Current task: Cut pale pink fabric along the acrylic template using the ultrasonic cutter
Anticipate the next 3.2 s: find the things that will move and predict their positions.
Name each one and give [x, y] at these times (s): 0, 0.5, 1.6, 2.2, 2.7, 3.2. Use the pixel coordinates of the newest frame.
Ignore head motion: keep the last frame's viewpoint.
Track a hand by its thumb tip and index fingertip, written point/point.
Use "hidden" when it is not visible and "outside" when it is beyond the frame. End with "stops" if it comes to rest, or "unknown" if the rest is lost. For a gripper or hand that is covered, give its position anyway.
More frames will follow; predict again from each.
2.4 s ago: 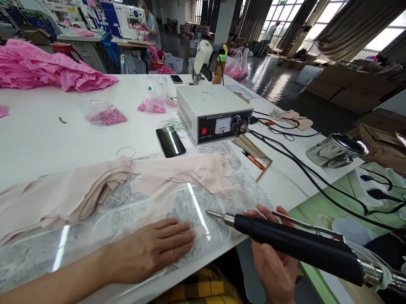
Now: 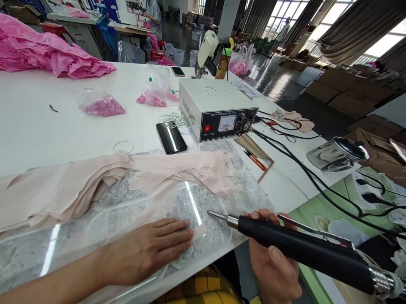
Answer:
black ultrasonic cutter handpiece: [301, 247] [308, 247] [312, 258] [313, 258] [311, 258] [309, 257]
right hand: [275, 240]/[282, 219] [284, 240]/[288, 218] [291, 245]/[287, 230] [292, 245]/[287, 230] [291, 245]/[285, 231] [290, 245]/[283, 233]

